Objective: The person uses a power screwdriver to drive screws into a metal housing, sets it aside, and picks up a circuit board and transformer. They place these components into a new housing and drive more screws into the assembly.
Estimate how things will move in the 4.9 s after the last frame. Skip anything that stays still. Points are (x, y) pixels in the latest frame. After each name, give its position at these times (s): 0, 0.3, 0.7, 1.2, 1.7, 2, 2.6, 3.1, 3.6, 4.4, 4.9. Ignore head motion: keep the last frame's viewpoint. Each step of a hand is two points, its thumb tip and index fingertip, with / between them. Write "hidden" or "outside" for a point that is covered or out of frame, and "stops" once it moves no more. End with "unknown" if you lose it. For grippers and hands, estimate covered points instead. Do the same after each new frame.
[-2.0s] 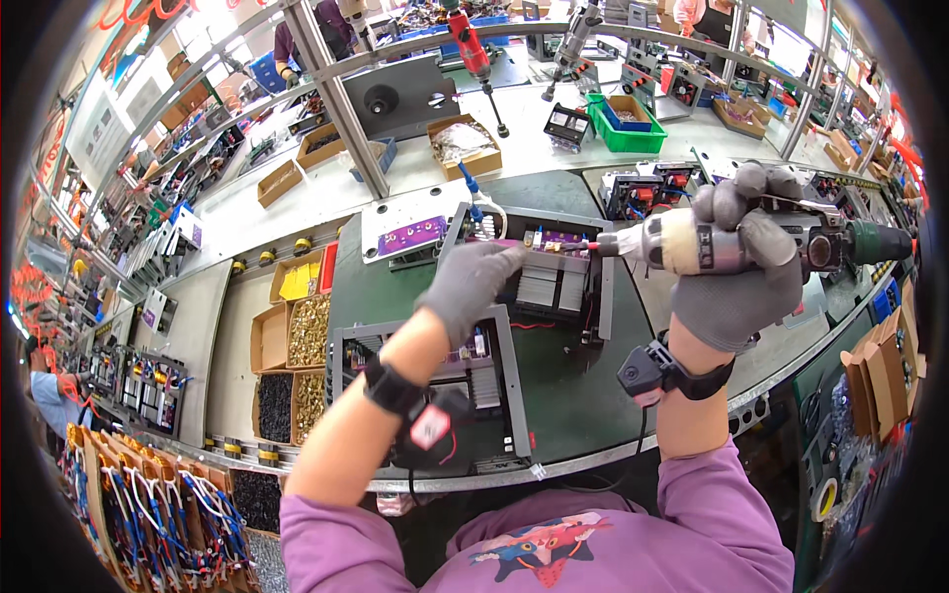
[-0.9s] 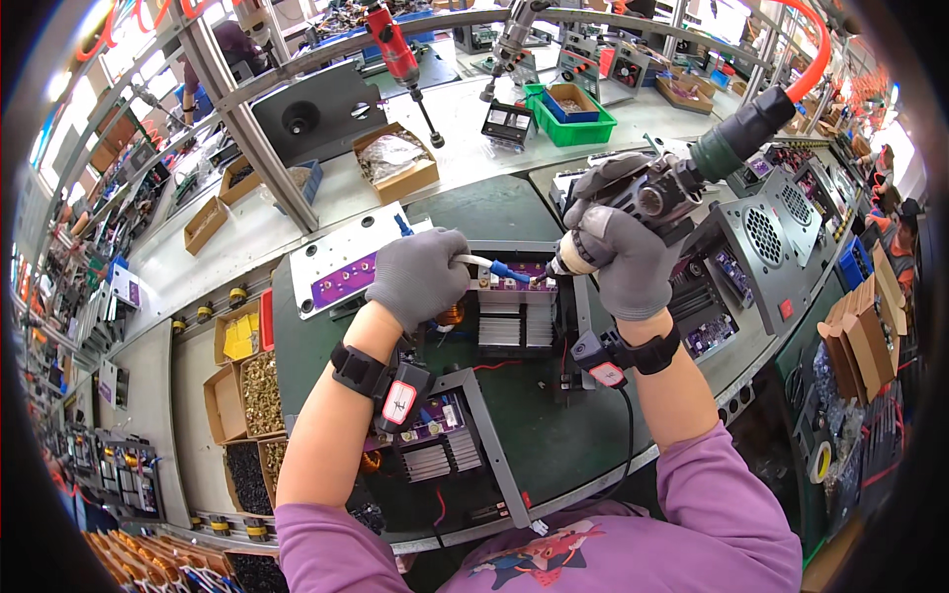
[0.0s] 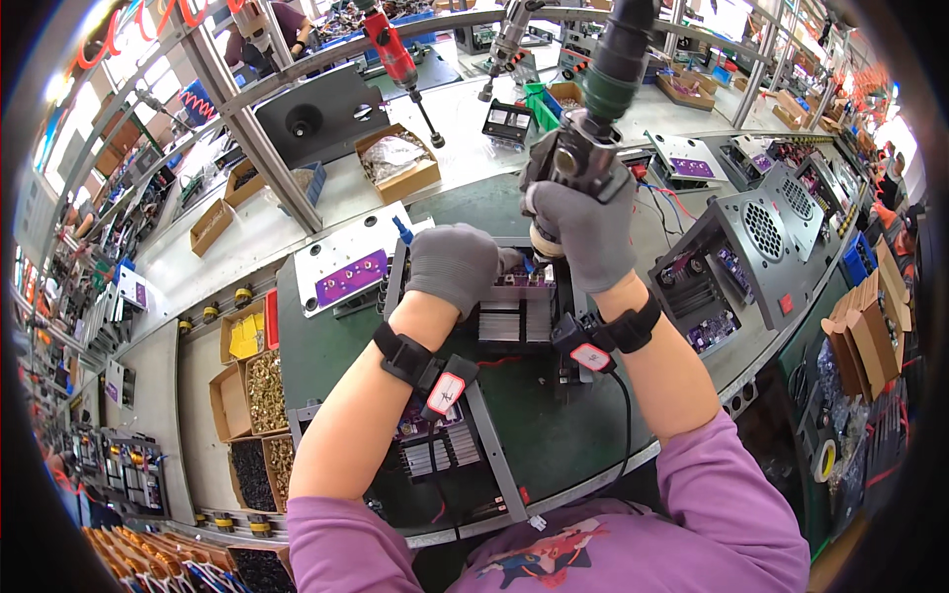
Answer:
silver pneumatic screwdriver: (581, 153) (562, 143) (564, 139) (716, 336) (692, 336) (684, 351) (716, 323) (714, 256) (624, 191) (571, 178) (548, 146)
left hand: (501, 271)/(479, 262) (474, 261)/(439, 238) (439, 230)/(431, 210) (435, 291)/(466, 302) (424, 304)/(454, 311) (425, 303)/(454, 324) (418, 273)/(442, 289) (479, 272)/(472, 268) (458, 284)/(452, 281) (460, 267)/(448, 265) (483, 254)/(477, 257)
right hand: (537, 189)/(537, 162) (518, 188)/(522, 163) (530, 183)/(530, 158) (648, 354)/(706, 242) (644, 338)/(700, 245) (629, 366)/(685, 276) (671, 329)/(721, 241) (670, 250)/(703, 187) (555, 220)/(562, 173) (507, 221)/(508, 192) (506, 186)/(503, 157)

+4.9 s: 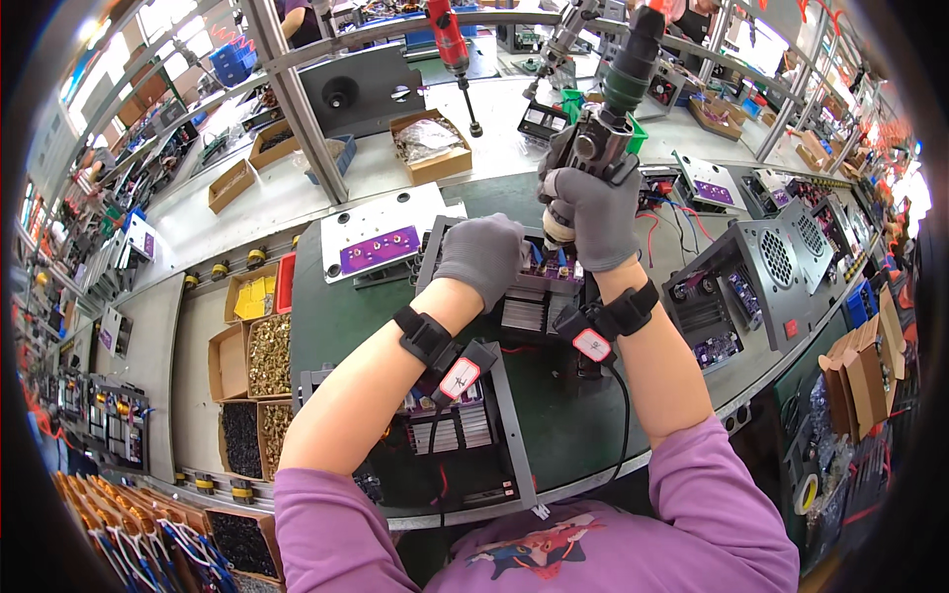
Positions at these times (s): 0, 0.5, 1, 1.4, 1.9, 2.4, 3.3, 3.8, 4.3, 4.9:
silver pneumatic screwdriver: (596, 145) (699, 210) (780, 421) (715, 438) hidden hidden hidden hidden hidden hidden
open metal housing with electronics: (526, 296) (568, 342) (568, 342) (568, 342) (535, 365) (491, 315) (118, 408) stops
open metal housing with electronics: (445, 423) (445, 423) (403, 412) (354, 374) (324, 342) (139, 384) stops
green work pallet: (534, 385) (534, 385) (534, 385) (534, 385) (534, 385) (534, 385) (241, 353) (175, 357) stops
gray work pallet: hidden hidden (689, 365) (689, 365) (689, 365) (689, 365) (689, 365) (689, 365) (689, 365) (686, 345)
left hand: (512, 243)/(505, 245) (435, 432)/(445, 394) (545, 480)/(508, 427) (437, 486)/(405, 440) (289, 470)/(292, 466) (489, 480)/(464, 455) (260, 441)/(218, 438) (367, 439)/(373, 435) (400, 463)/(407, 460) (400, 462)/(408, 460)
right hand: (552, 176)/(552, 150) (649, 238)/(655, 198) (756, 422)/(779, 399) (698, 449)/(715, 438) (581, 379)/(584, 380) (574, 340)/(540, 332) (549, 456)/(537, 440) (626, 403)/(625, 378) (556, 362)/(549, 351) (640, 349)/(656, 314)

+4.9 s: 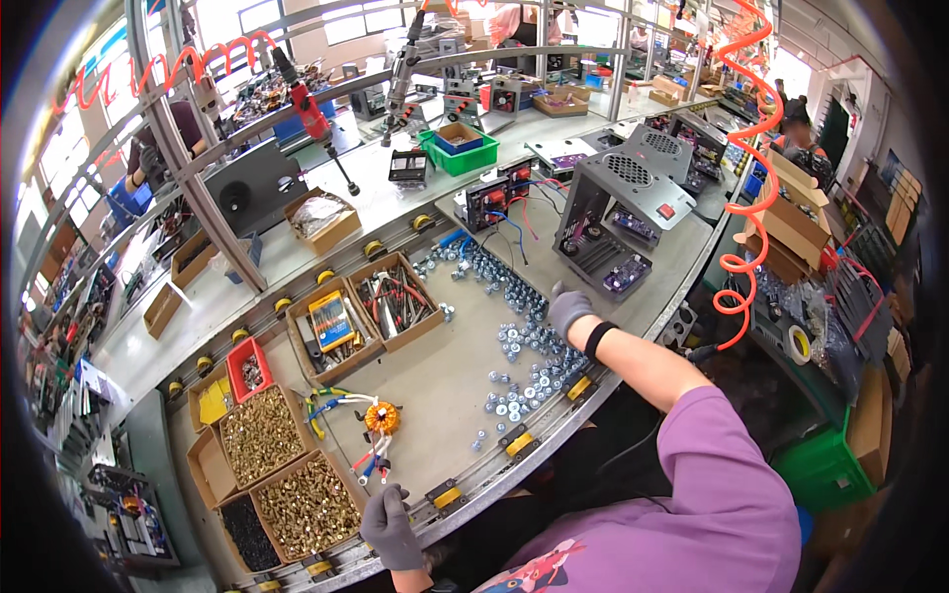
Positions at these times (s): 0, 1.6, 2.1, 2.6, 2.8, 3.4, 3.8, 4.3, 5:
gray work pallet: (593, 289) (451, 401) (478, 450) stops
gray housing with vent and red switch: (620, 215) (445, 300) (430, 334) stops
gray housing with vent and red switch: (663, 163) (555, 247) (536, 262) stops
toroidal copper transformer with leads: hidden hidden hidden hidden hidden hidden hidden (361, 511) (402, 474)
toroidal copper transformer with leads: hidden hidden hidden hidden hidden hidden hidden (364, 437) (371, 410)
left hand: (389, 494)/(398, 491) (425, 388)/(417, 388) unknown
right hand: (558, 316)/(557, 282) (551, 286)/(541, 281) (530, 266)/(522, 264) (545, 258)/(541, 254) (523, 269)/(521, 266) (530, 279)/(535, 281) (540, 293)/(536, 288) (543, 295)/(542, 287) (515, 420)/(502, 424)

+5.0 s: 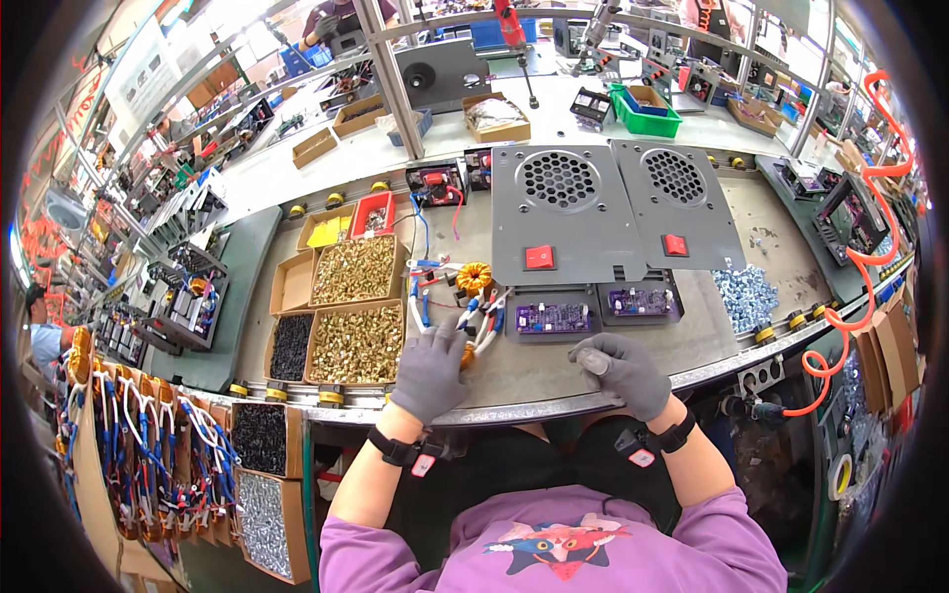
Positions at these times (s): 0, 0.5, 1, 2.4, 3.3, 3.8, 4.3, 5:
toroidal copper transformer with leads: (463, 353) (493, 405) (535, 446) (533, 303) (478, 341) (510, 363) (497, 365) (543, 357)
left hand: (464, 377)/(464, 335) (493, 429)/(496, 379) (529, 437)/(543, 437) (527, 314)/(528, 285) (474, 366)/(473, 316) (501, 383)/(504, 338) (492, 387)/(492, 340) (529, 373)/(549, 334)
right hand: (586, 351)/(573, 352) (589, 350)/(573, 346) (596, 322)/(585, 320) (564, 276)/(565, 274) (586, 266)/(586, 268) (556, 268)/(557, 271) (549, 262)/(549, 265) (600, 262)/(590, 278)

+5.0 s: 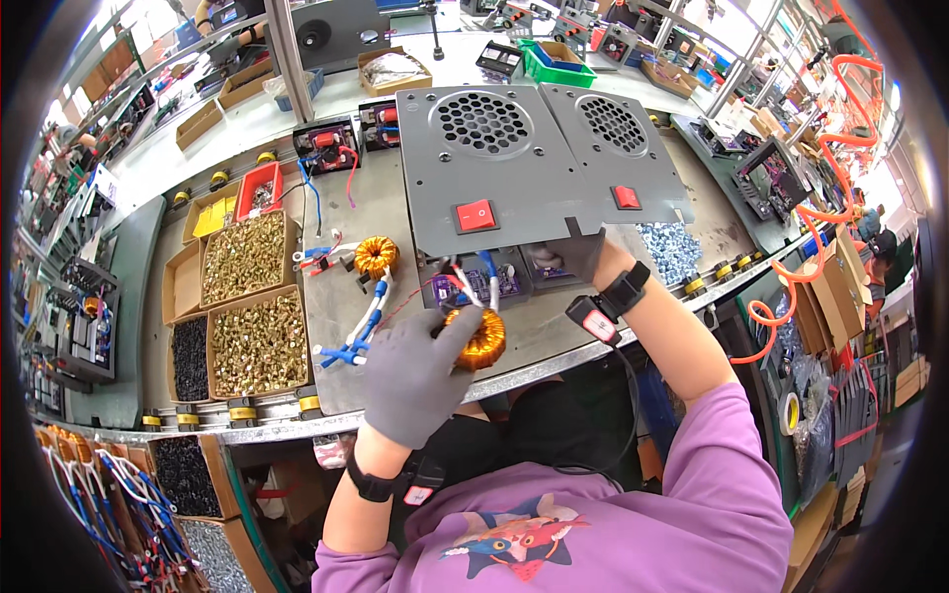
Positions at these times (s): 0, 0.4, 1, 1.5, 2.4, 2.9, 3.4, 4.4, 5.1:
toroidal copper transformer with leads: (473, 338) (493, 330) (478, 272) (479, 273) (481, 275) (478, 276) (476, 270) (467, 273) (467, 273)
toroidal copper transformer with leads: (377, 256) (377, 256) (377, 256) (377, 256) (377, 256) (377, 256) (377, 256) (228, 430) (598, 262)
left hand: (459, 358)/(478, 311) (470, 350)/(495, 310) (464, 278)/(478, 248) (462, 271)/(480, 250) (460, 277)/(475, 254) (464, 276)/(472, 255) (460, 279)/(466, 245) (246, 420)/(175, 396) (598, 283)/(578, 238)
right hand: (522, 222)/(511, 240) (507, 249)/(499, 229) (505, 229)/(504, 219) (514, 226)/(511, 216) (494, 209)/(492, 197) (519, 240)/(514, 223) (476, 217)/(473, 200) (584, 318)/(572, 305) (596, 212)/(594, 200)

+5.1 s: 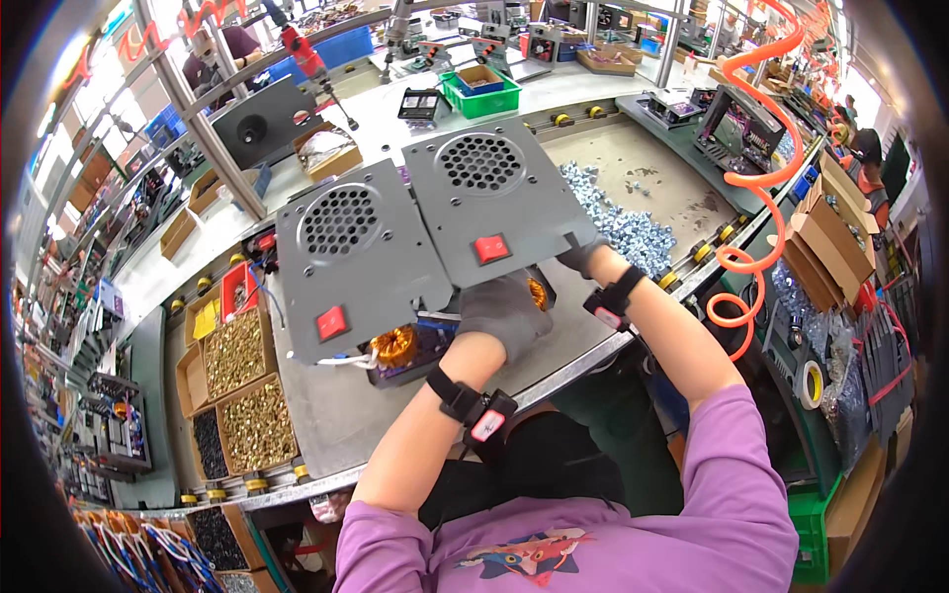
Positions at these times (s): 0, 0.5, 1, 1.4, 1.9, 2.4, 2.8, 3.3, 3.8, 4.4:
gray housing with vent and red switch: (494, 205) (494, 205) (494, 205) (494, 205) (494, 205) (494, 205) (494, 205) (494, 205) (494, 205) (448, 236)
toroidal copper transformer with leads: (534, 294) (525, 278) (516, 288) (507, 285) (486, 302) hidden hidden hidden hidden hidden
red pneumatic screwdriver: (304, 55) (304, 55) (304, 55) (304, 55) (304, 55) (304, 55) (304, 55) (302, 48) outside (573, 119)
left hand: (538, 314)/(511, 273) (540, 294)/(521, 253) (544, 311)/(533, 270) (519, 299)/(497, 258) (501, 317)/(479, 282) (372, 321)/(347, 306) (352, 278)/(332, 264) (410, 244)/(395, 221) (511, 253)/(504, 218) (503, 338)/(489, 314)
right hand: (538, 236)/(533, 224) (515, 257)/(510, 248) (483, 234)/(488, 221) (472, 215)/(476, 201) (456, 249)/(457, 235) (435, 57)/(443, 57) (394, 31)/(428, 29) (301, 88)/(315, 81) outside (543, 141)/(560, 120)

